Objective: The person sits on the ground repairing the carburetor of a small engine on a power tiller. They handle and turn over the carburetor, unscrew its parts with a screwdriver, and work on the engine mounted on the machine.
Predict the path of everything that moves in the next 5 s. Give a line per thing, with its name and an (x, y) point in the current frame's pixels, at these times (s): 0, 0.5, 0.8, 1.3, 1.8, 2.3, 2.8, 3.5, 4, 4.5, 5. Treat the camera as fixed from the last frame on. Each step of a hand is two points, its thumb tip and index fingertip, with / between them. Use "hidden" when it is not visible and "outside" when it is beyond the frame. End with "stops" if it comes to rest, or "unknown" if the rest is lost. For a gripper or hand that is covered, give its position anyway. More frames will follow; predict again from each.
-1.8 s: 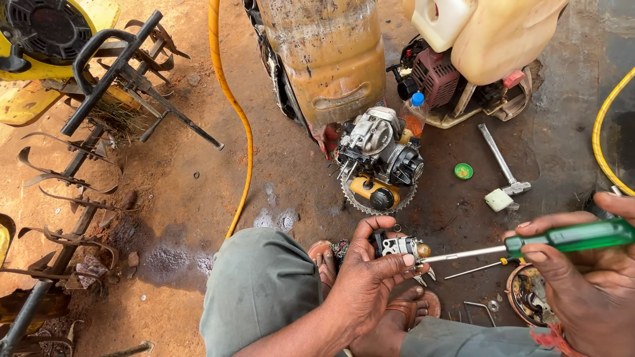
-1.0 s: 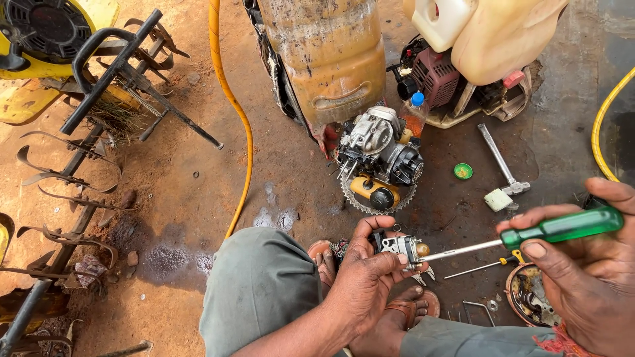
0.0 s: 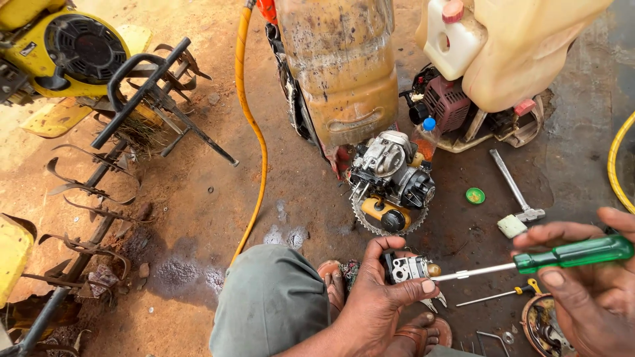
small metal carburetor: (411, 270) (407, 269) (409, 271) (409, 270) (389, 237) (321, 244) (325, 244) (324, 236) (325, 233) (327, 233) (344, 231)
green-handled screwdriver: (531, 262) (522, 267) (522, 263) (521, 270) (512, 258) (411, 299) (396, 286) (380, 290) (375, 284) (385, 295) (398, 286)
left hand: (427, 283)/(403, 243) (419, 275)/(399, 245) (415, 271)/(398, 246) (414, 271)/(398, 243) (385, 236)/(371, 209) (297, 217)/(320, 219) (322, 211)/(316, 210) (339, 218)/(324, 222) (341, 217)/(327, 219) (343, 221)/(332, 219) (333, 201)/(334, 206)
right hand: (548, 264)/(601, 211) (539, 261)/(590, 217) (546, 260)/(588, 218) (549, 264)/(583, 218) (554, 277)/(574, 247) (431, 334)/(437, 300) (411, 308)/(415, 284) (386, 315)/(382, 284) (387, 319)/(380, 286) (397, 303)/(390, 282) (405, 305)/(412, 285)

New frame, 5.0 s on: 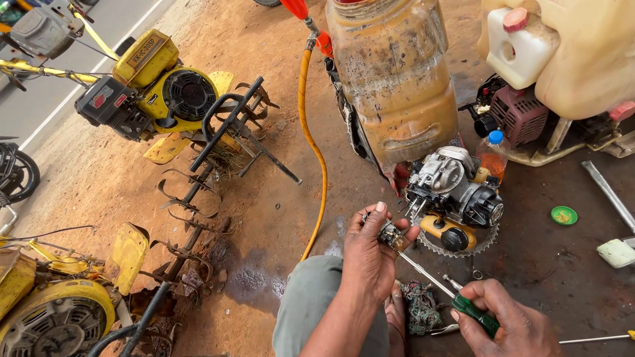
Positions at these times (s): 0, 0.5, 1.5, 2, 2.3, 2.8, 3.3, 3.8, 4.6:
green-handled screwdriver: (452, 296) (447, 295) (445, 291) (436, 295) (437, 293) (435, 311) (436, 299) (437, 294) (442, 292)
left hand: (378, 205)/(380, 211) (369, 205)/(376, 212) (377, 209)/(376, 211) (381, 211)/(377, 212) (383, 212)/(378, 213) (384, 213)/(380, 212) (381, 212)/(377, 213) (386, 213)/(379, 213) (389, 215)/(381, 216)
right hand: (460, 316)/(468, 296) (455, 317)/(460, 296) (442, 299)/(457, 298) (442, 297)/(446, 303) (435, 298)/(446, 303) (431, 304)/(428, 317) (432, 305)/(439, 313) (440, 297)/(446, 309) (444, 296)/(456, 304)

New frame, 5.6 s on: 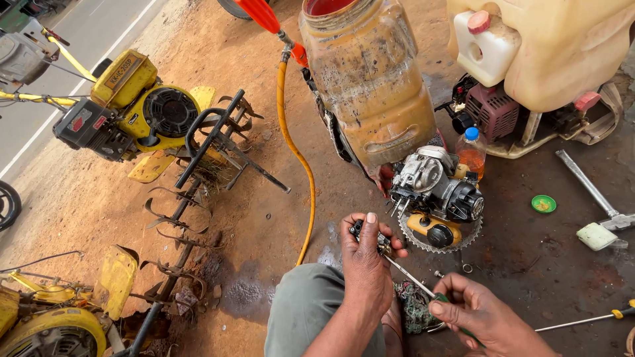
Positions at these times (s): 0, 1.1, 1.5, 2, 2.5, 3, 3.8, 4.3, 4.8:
small metal carburetor: (378, 240) (379, 242) (369, 238) (369, 232) (373, 236) (370, 232) (370, 241) (369, 243) (366, 245)
green-handled screwdriver: (436, 297) (430, 304) (431, 290) (425, 288) (429, 288) (423, 290) (421, 304) stops
left hand: (371, 219)/(371, 222) (372, 219)/(370, 220) (359, 214)/(360, 215) (359, 212)/(360, 215) (363, 211)/(364, 214) (362, 210)/(361, 213) (359, 215)/(363, 221) (356, 218)/(360, 222) (352, 218)/(358, 224)
right hand: (438, 297)/(438, 300) (430, 288)/(433, 310) (437, 302)/(443, 291) (426, 307)/(423, 284) (428, 309)/(434, 287) (421, 298)/(425, 277) (430, 301)/(421, 292) (425, 306)/(414, 300) (427, 311)/(418, 295)

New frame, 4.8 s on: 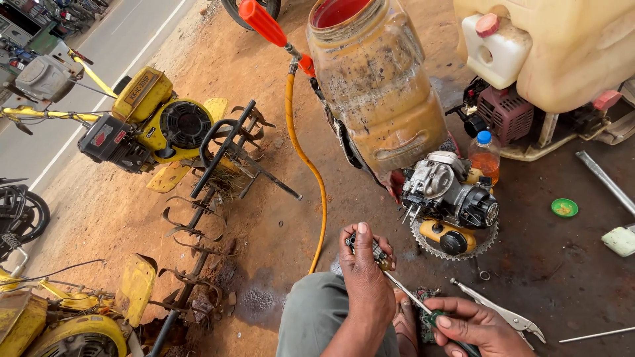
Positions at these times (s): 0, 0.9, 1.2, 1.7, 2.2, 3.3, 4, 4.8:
small metal carburetor: (376, 253) (380, 251) (383, 248) (386, 247) (391, 244) (393, 248) (395, 245) (399, 244)
green-handled screwdriver: (432, 314) (431, 313) (438, 305) (442, 305) (425, 299) (423, 304) (430, 314) (463, 286)
left hand: (362, 225)/(368, 232) (366, 222)/(371, 228) (368, 220)/(374, 226) (371, 219)/(377, 225) (378, 216)/(380, 223) (384, 217)/(384, 224) (387, 217)/(389, 224) (373, 214)/(389, 225)
right hand: (442, 319)/(432, 303) (440, 319)/(431, 296) (434, 321)/(432, 293) (447, 316)/(447, 287) (442, 328)/(428, 295) (437, 330)/(425, 292) (436, 323)/(422, 300) (460, 300)/(478, 288)

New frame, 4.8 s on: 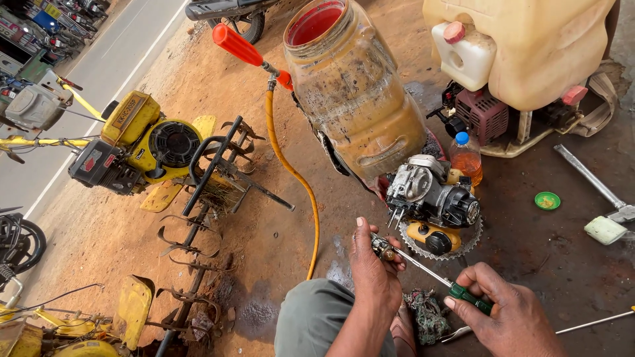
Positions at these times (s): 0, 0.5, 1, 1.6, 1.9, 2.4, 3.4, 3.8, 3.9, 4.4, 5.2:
small metal carburetor: (383, 248) (383, 250) (375, 248) (377, 247) (377, 250) (377, 252) (373, 245) stops
green-handled screwdriver: (449, 285) (448, 287) (438, 291) (437, 297) (433, 292) (431, 300) (440, 295) (439, 297) (437, 296) (439, 294) (438, 290)
left hand: (357, 221)/(374, 230) (372, 227)/(372, 228) (369, 223)/(366, 227) (372, 225)/(365, 226) (373, 225)/(366, 227) (374, 231)/(367, 231) (352, 220)/(360, 227) (350, 222)/(358, 228) stops
right hand: (446, 299)/(463, 286) (463, 286)/(468, 278) (446, 310)/(441, 285) (441, 311)/(442, 288) (440, 313)/(429, 286) (433, 310)/(427, 293) (440, 307)/(451, 289) (439, 309)/(450, 290) (437, 310)/(449, 291) (438, 306)/(449, 290) (438, 300)/(443, 281)

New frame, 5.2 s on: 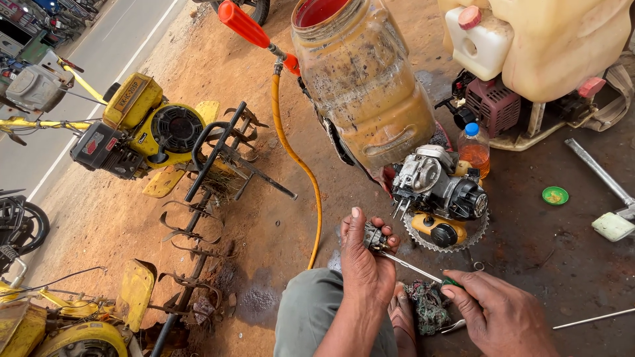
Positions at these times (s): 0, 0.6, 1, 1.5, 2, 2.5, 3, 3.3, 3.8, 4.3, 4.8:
small metal carburetor: (374, 238) (374, 239) (374, 239) (378, 240) (377, 238) (423, 249) (445, 298) (461, 303) (464, 313) (435, 309) (451, 326)
green-handled screwdriver: (443, 282) (441, 285) (436, 290) (428, 290) (414, 287) (564, 296) hidden hidden hidden hidden hidden
stained piece of thin gasket sheet: hidden hidden hidden hidden hidden outside outside outside outside outside (626, 284)
left hand: (353, 213)/(360, 219) (356, 212)/(362, 223) (357, 213)/(361, 221) (360, 211)/(366, 219) (365, 208)/(368, 218) (388, 226)/(417, 227) (434, 275)/(443, 262) (459, 293)/(461, 282) (451, 279)/(461, 283) (424, 266)/(436, 292) (473, 299)/(474, 295)
right hand: (442, 292)/(448, 273) (434, 295)/(452, 284) (432, 301)/(449, 282) (438, 308)/(431, 287) (420, 310)/(411, 276) (574, 313)/(563, 288) outside outside outside outside outside

